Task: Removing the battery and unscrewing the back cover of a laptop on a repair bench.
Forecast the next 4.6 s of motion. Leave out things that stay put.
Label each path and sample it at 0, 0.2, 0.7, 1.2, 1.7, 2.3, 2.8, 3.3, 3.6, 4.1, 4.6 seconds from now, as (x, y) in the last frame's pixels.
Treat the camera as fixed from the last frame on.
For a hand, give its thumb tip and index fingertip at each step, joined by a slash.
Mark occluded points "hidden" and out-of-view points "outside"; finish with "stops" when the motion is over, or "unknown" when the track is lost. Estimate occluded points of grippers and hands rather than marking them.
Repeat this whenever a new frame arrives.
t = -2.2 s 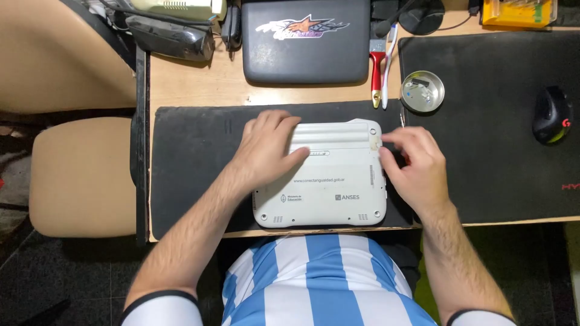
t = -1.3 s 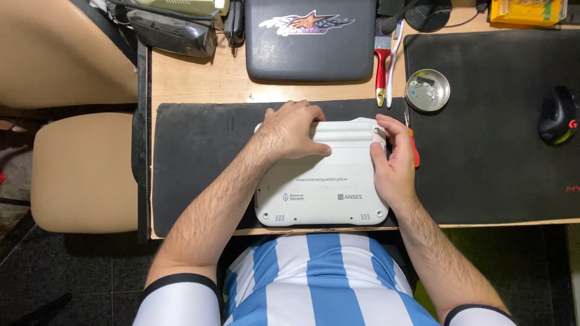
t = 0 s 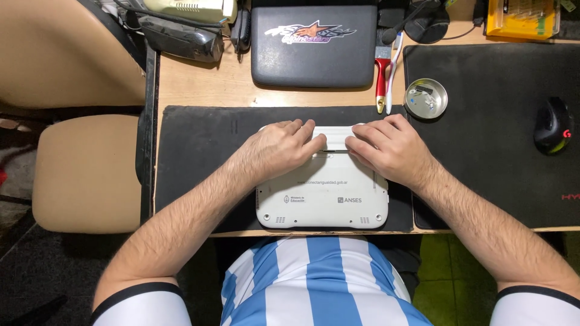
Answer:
white laptop battery: (328, 138) (331, 136) (316, 121) (254, 118) (199, 98) (203, 80) stops
orange-handled screwdriver: (400, 144) (400, 144) (400, 144) (400, 144) (400, 144) (400, 144) (405, 141) (429, 124) (426, 119) (424, 131) (410, 119)
left hand: (310, 140)/(320, 136) (309, 136)/(318, 130) (298, 130)/(288, 105) (266, 130)/(263, 104) (210, 106)/(211, 95) (243, 113)/(222, 83) (289, 115)/(267, 127) (291, 123)/(287, 126) (293, 124)/(287, 129) (292, 124)/(288, 128) (290, 123)/(290, 121)
right hand: (349, 146)/(349, 140) (347, 142)/(347, 133) (350, 120)/(350, 107) (310, 122)/(308, 96) (319, 124)/(317, 109) (317, 126)/(315, 115) (394, 138)/(405, 126) (439, 130)/(427, 121) (420, 122)/(422, 115) (421, 137)/(421, 127) (411, 128)/(411, 112)

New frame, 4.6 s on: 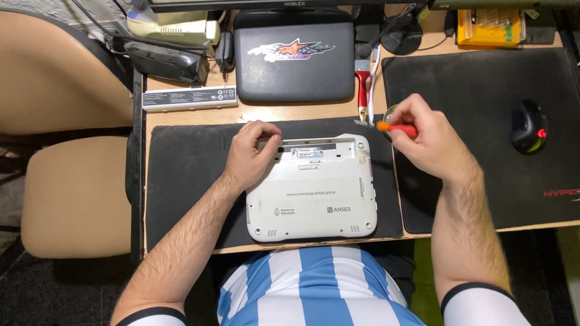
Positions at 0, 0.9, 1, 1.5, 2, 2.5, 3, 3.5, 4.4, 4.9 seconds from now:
orange-handled screwdriver: (390, 128) (346, 134) (346, 134) (347, 133) (346, 132) (345, 132) (348, 133) (350, 134) (343, 128) (346, 123)
right hand: (394, 135)/(394, 120) (331, 137)/(336, 135) (332, 137)/(336, 135) (339, 136)/(343, 121) (347, 135)/(335, 119) (352, 126)/(335, 127) (353, 136)/(340, 120) (345, 138)/(348, 127) (349, 126)/(333, 124) (350, 121)/(337, 115)

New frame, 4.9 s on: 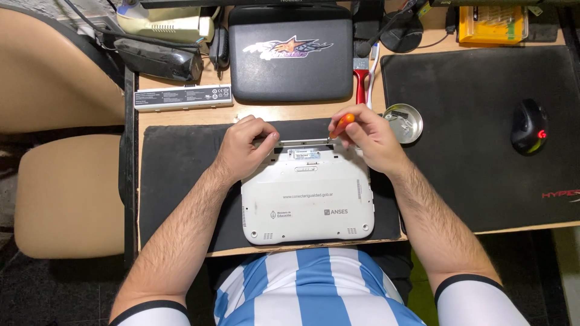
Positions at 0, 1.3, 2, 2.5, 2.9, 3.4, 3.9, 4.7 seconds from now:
orange-handled screwdriver: (342, 126) (404, 96) (364, 135) (361, 135) (356, 135) (361, 134) (365, 138) (364, 139)
right hand: (346, 123)/(333, 116) (390, 98)/(389, 103) (352, 141)/(360, 131) (352, 146)/(352, 132) (362, 130)/(348, 134) (370, 123)/(348, 121) (362, 142)/(361, 129) (359, 144)/(357, 129)

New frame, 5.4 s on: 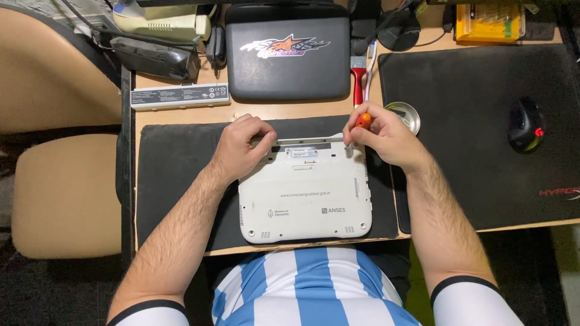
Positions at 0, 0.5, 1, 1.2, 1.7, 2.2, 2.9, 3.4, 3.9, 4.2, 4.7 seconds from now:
orange-handled screwdriver: (361, 125) (365, 117) (416, 87) (416, 84) (337, 127) (328, 132) (324, 139) (333, 136) (325, 139) (329, 137) (322, 137)
right hand: (348, 132)/(344, 123) (364, 113)/(349, 106) (396, 99)/(404, 92) (398, 93)/(408, 89) (323, 138)/(334, 112) (317, 143)/(328, 120) (325, 146)/(309, 122) (325, 137)/(331, 126) (327, 132)/(324, 130) (322, 139)/(326, 126) (326, 133)/(316, 131)

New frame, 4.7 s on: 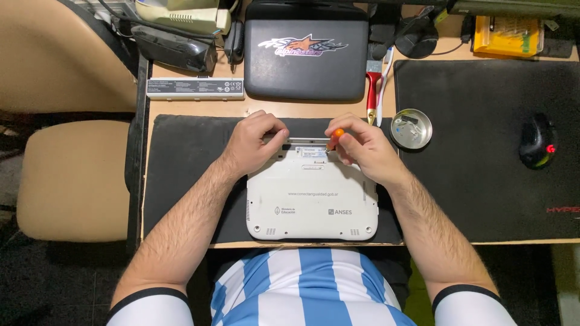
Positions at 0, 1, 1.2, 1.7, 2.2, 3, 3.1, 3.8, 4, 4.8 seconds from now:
orange-handled screwdriver: (335, 139) (344, 134) (341, 131) (402, 113) (437, 93) (316, 130) (306, 130) (290, 133) (289, 144) (301, 138)
right hand: (339, 135)/(330, 133) (334, 135)/(336, 126) (341, 128)/(330, 120) (412, 103)/(403, 100) (419, 100)/(426, 101) (305, 136)/(315, 119) (296, 136)/(303, 119) (285, 133)/(282, 124) (278, 145)/(267, 135) (298, 142)/(295, 125)

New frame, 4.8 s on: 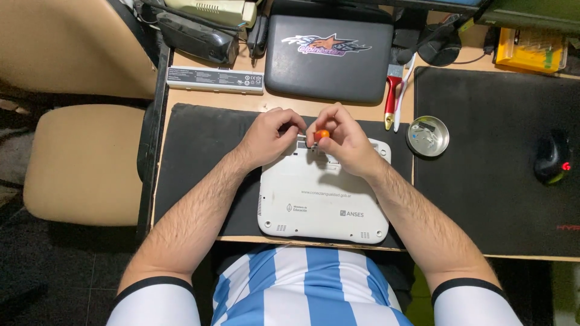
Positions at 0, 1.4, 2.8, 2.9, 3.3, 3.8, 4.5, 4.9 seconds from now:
orange-handled screwdriver: (320, 137) (318, 131) (477, 103) (475, 102) (369, 120) (296, 123) (290, 133) (288, 131)
left hand: (295, 128)/(302, 128) (295, 128)/(301, 129) (288, 124)/(297, 126) (280, 121)/(290, 122) (277, 121)/(283, 115) (280, 121)/(281, 118) (279, 121)/(281, 118) (278, 121)/(276, 123)
right hand: (318, 140)/(314, 123) (324, 127)/(303, 121) (461, 104)/(462, 105) (460, 105)/(463, 108) (350, 131)/(357, 117) (288, 137)/(292, 119) (282, 134)/(277, 122) (288, 134)/(268, 117)

